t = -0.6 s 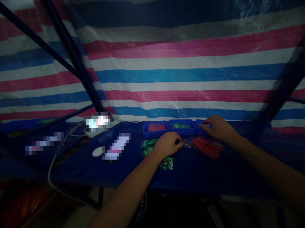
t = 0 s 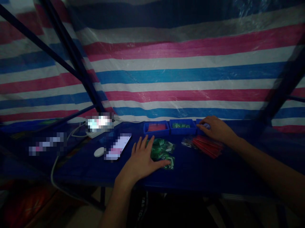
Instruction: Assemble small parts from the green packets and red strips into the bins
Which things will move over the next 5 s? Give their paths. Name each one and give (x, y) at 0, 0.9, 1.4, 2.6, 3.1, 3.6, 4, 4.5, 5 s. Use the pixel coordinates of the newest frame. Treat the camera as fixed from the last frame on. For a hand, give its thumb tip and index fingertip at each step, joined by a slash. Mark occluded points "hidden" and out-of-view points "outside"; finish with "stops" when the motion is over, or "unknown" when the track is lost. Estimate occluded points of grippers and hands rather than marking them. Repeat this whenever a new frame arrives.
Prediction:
pile of green packets: (162, 152) (183, 152) stops
green packet: hidden (176, 128) (187, 126) (189, 124) (185, 127) (185, 128) (186, 127) (181, 126) hidden
left hand: (166, 161)/(156, 136) (178, 134)/(182, 127) (188, 130)/(187, 123) (188, 132)/(189, 124) (185, 129)/(186, 126) (181, 125)/(186, 124) (182, 130)/(185, 128) (189, 147)/(187, 138) (185, 131)/(187, 128)
right hand: (199, 126)/(199, 126) (196, 126)/(194, 124) (191, 130)/(192, 126) (193, 126)/(195, 123) (192, 127)/(193, 121) (193, 131)/(190, 129) (194, 129)/(189, 128) (190, 136)/(186, 133) (188, 136)/(185, 129)

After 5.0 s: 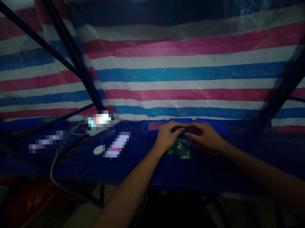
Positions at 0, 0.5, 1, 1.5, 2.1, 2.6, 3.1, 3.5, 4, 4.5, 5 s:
green packet: (183, 129) (187, 124) (184, 127) (188, 126) (184, 126) (186, 127) (182, 128) (184, 129) (184, 128) (185, 125) (182, 125)
left hand: (184, 130)/(186, 127) (182, 125)/(182, 120) (182, 128)/(180, 120) (188, 132)/(188, 121) (184, 130)/(181, 121) (184, 131)/(183, 124) (186, 132)/(184, 126) (185, 131)/(184, 125) (186, 133)/(185, 124) (188, 133)/(185, 119) (182, 129)/(182, 126)
right hand: (187, 135)/(184, 128) (191, 127)/(192, 124) (190, 129)/(188, 122) (190, 130)/(190, 125) (188, 131)/(187, 123) (189, 131)/(188, 126) (188, 134)/(184, 127) (188, 132)/(186, 127) (188, 132)/(187, 127) (192, 127)/(192, 124) (189, 130)/(186, 124)

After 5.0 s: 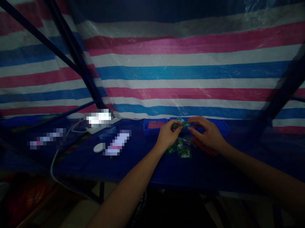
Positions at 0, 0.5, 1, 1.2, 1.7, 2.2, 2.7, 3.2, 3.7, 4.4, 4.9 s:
green packet: hidden hidden hidden (182, 138) (182, 128) (184, 124) stops
left hand: (182, 127)/(182, 125) (183, 129)/(183, 127) (190, 146)/(189, 138) (185, 141)/(187, 137) (179, 129)/(187, 125) (185, 126)/(183, 116) (184, 127)/(182, 121) (184, 125)/(185, 121) (184, 128)/(184, 125) (185, 128)/(184, 122) (185, 128)/(185, 125)
right hand: (190, 129)/(187, 123) (193, 126)/(194, 123) (190, 134)/(185, 126) (190, 134)/(186, 129) (188, 132)/(185, 126) (189, 129)/(190, 123) (193, 128)/(189, 125) (192, 127)/(192, 124) (190, 129)/(186, 126) (191, 127)/(190, 118) (191, 130)/(189, 129)

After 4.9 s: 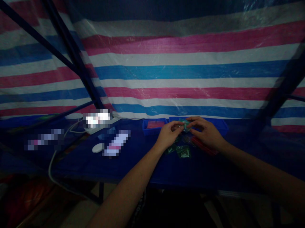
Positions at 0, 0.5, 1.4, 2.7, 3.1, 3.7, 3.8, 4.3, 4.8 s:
small clear packet: hidden hidden (187, 138) (185, 127) (186, 128) (189, 128) (189, 128) (187, 128) (187, 127)
left hand: (184, 127)/(184, 125) (188, 130)/(184, 128) (190, 139)/(187, 134) (185, 132)/(183, 121) (186, 133)/(185, 126) (189, 134)/(189, 128) (189, 134)/(189, 128) (189, 136)/(187, 127) (187, 133)/(185, 126)
right hand: (190, 129)/(188, 128) (192, 130)/(187, 132) (195, 123)/(193, 113) (188, 131)/(186, 125) (188, 135)/(186, 126) (191, 135)/(188, 126) (191, 133)/(188, 127) (190, 129)/(189, 123) (190, 129)/(189, 122)

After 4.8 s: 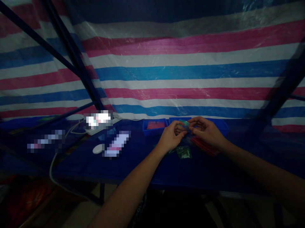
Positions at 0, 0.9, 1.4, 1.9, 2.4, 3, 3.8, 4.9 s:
small clear packet: (187, 127) (186, 126) (187, 127) (189, 122) (209, 102) (202, 123) hidden hidden
small clear packet: hidden hidden hidden hidden hidden (188, 140) (188, 130) (187, 127)
left hand: (187, 133)/(185, 126) (186, 129)/(183, 123) (187, 130)/(183, 121) (187, 133)/(185, 126) (186, 142)/(187, 137) (191, 145)/(192, 141) (188, 133)/(189, 127) (187, 129)/(184, 125)
right hand: (190, 129)/(189, 123) (189, 130)/(188, 124) (189, 131)/(188, 123) (193, 124)/(192, 120) (213, 103)/(208, 102) (203, 123)/(201, 122) (191, 134)/(189, 130) (191, 131)/(190, 127)

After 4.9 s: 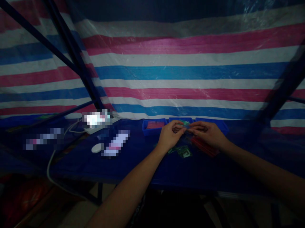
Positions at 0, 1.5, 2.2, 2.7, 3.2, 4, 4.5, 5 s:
left hand: (187, 129)/(184, 125) (185, 130)/(186, 126) (184, 127)/(181, 123) (187, 131)/(187, 126) (188, 135)/(191, 129) (188, 131)/(190, 130) stops
right hand: (191, 131)/(189, 127) (191, 133)/(187, 126) (192, 139)/(187, 136) (193, 129)/(190, 127) (190, 133)/(184, 130) (191, 130)/(188, 124) (190, 131)/(188, 124) (191, 129)/(190, 123)

